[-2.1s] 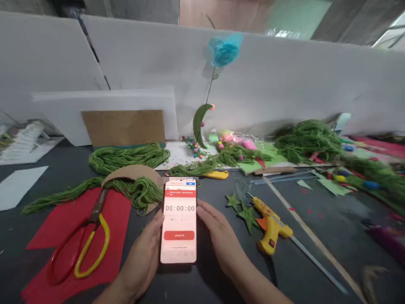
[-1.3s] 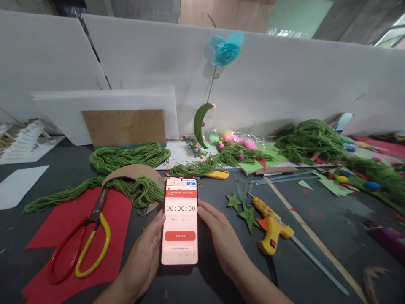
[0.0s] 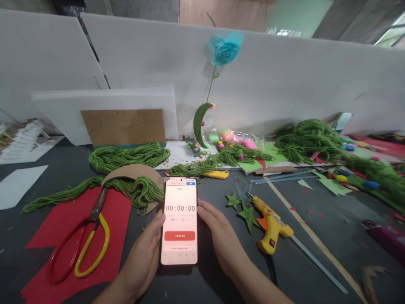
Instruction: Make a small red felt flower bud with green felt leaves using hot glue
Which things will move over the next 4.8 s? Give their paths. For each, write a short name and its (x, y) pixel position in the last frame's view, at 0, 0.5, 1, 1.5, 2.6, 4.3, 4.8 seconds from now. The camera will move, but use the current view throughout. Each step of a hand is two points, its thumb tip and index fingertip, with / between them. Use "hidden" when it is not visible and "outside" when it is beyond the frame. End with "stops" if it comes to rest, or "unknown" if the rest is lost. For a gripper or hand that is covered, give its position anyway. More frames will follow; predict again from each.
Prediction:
smartphone with timer screen: (179, 222) (179, 221) (179, 221) (179, 222) (179, 222) (277, 170) (268, 167)
right hand: (196, 206)/(188, 200) (197, 205)/(188, 199) (197, 206)/(188, 200) (197, 206)/(187, 200) (196, 206)/(188, 201) (278, 191)/(289, 164) (270, 174)/(273, 168)

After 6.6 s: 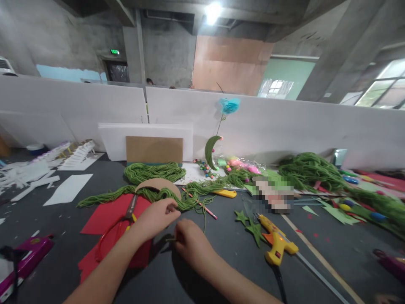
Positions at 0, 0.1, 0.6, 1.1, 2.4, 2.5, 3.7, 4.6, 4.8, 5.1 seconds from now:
red felt star with green yarn: (172, 240) (185, 227) (200, 227) (199, 236) (198, 229) (198, 230) (199, 228) (196, 228) (195, 228) (193, 221)
yellow hot glue gun: (277, 237) (277, 237) (277, 237) (277, 237) (277, 237) (277, 237) (277, 237) (272, 234) (273, 238) (292, 237)
left hand: (180, 211)/(179, 208) (183, 204)/(185, 206) (196, 223)/(193, 226) (201, 234)/(197, 237) (199, 229)/(195, 217) (197, 231)/(198, 218) (196, 230)/(194, 235) (200, 230)/(193, 228) (199, 232)/(195, 228) (195, 224)/(194, 224)
right hand: (181, 242)/(176, 239) (188, 236)/(187, 230) (204, 236)/(202, 221) (207, 235)/(207, 243) (212, 221)/(211, 217) (210, 226)/(209, 219) (209, 230)/(203, 222) (270, 232)/(277, 250) (276, 240)/(287, 261) (291, 242)/(296, 260)

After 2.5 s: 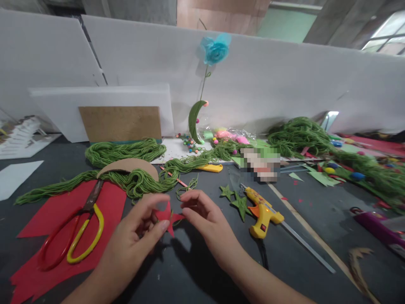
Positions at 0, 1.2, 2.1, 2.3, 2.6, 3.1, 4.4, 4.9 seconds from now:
red felt star with green yarn: (168, 218) (171, 214) (166, 215) (166, 215) (161, 208) (160, 211) (152, 196) (151, 197)
yellow hot glue gun: (263, 209) (263, 209) (260, 205) (260, 208) (279, 206) (229, 179) (213, 213) (209, 219)
left hand: (167, 219)/(170, 202) (167, 217)/(167, 222) (170, 218)/(164, 215) (170, 220)/(166, 214) (164, 211)/(163, 211) (161, 210)/(160, 213) (155, 197)/(154, 204) (152, 196)/(148, 198)
right hand: (185, 211)/(184, 202) (182, 216)/(176, 207) (258, 207)/(265, 224) (263, 212)/(273, 232) (280, 214)/(283, 231) (206, 193)/(204, 186) (189, 218)/(187, 214) (183, 224)/(196, 230)

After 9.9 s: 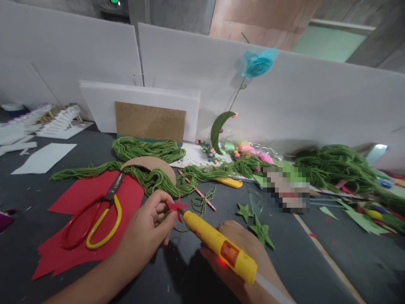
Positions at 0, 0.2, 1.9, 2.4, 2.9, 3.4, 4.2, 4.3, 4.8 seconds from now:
red felt star with green yarn: (177, 207) (177, 207) (192, 246) (197, 246) (196, 248) (181, 219) (173, 205) (174, 203) (174, 207)
yellow hot glue gun: (220, 246) (220, 245) (238, 219) (243, 216) (243, 245) (240, 240) (232, 240) (231, 239) (226, 247)
left hand: (177, 209)/(173, 210) (176, 209)/(173, 210) (195, 250)/(187, 248) (195, 249)/(205, 259) (195, 246)/(198, 246) (188, 219)/(183, 217) (176, 206)/(171, 200) (176, 204)/(171, 201) (179, 207)/(169, 205)
right hand: (205, 243)/(219, 257) (204, 244)/(218, 258) (212, 231)/(219, 227) (216, 231)/(222, 225) (211, 241)/(219, 233) (215, 244)/(221, 235) (213, 251)/(210, 251) (211, 252)/(208, 251) (203, 249)/(198, 240)

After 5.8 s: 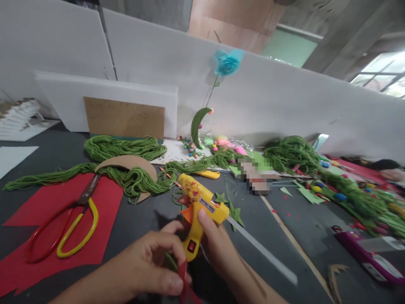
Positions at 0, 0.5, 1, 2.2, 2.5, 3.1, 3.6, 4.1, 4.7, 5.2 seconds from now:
red felt star with green yarn: (185, 283) (183, 261) (184, 258) (151, 198) (152, 196) (151, 201) stops
yellow hot glue gun: (201, 203) (175, 197) (177, 199) (215, 204) (208, 219) (207, 221) (206, 222) (194, 232) stops
left hand: (188, 283)/(184, 273) (182, 260)/(180, 258) (185, 260)/(180, 257) (151, 194)/(147, 193) (151, 196)/(145, 195) (149, 199)/(147, 199) (151, 197)/(148, 199) (151, 202)/(149, 204) stops

